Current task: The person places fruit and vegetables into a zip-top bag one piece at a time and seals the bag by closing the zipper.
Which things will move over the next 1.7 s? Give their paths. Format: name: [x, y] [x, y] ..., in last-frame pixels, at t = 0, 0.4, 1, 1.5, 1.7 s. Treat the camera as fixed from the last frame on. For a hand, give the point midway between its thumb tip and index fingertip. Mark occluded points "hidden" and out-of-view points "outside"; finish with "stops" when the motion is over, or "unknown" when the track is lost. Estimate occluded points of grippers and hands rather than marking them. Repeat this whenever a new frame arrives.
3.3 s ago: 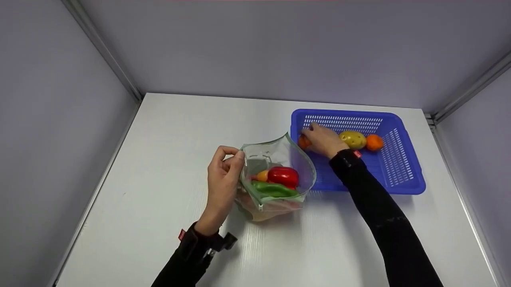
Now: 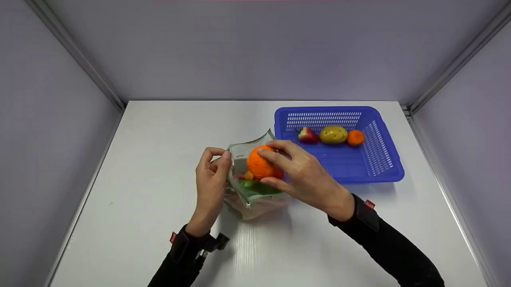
large orange: [263, 163] [256, 164] [248, 167] stops
right hand: [259, 168] [249, 168] [251, 171] [297, 152] [309, 139]

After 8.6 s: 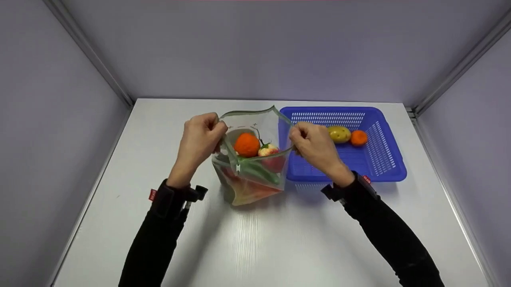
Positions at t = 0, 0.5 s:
clear zip-top bag with green trim: [253, 159] [258, 148]
left hand: [217, 131] [227, 130]
right hand: [292, 136] [296, 126]

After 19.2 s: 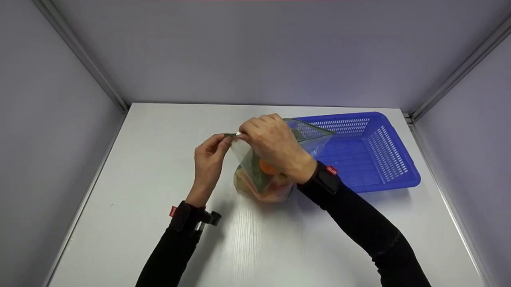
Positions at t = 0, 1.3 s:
right hand: [238, 134] [256, 137]

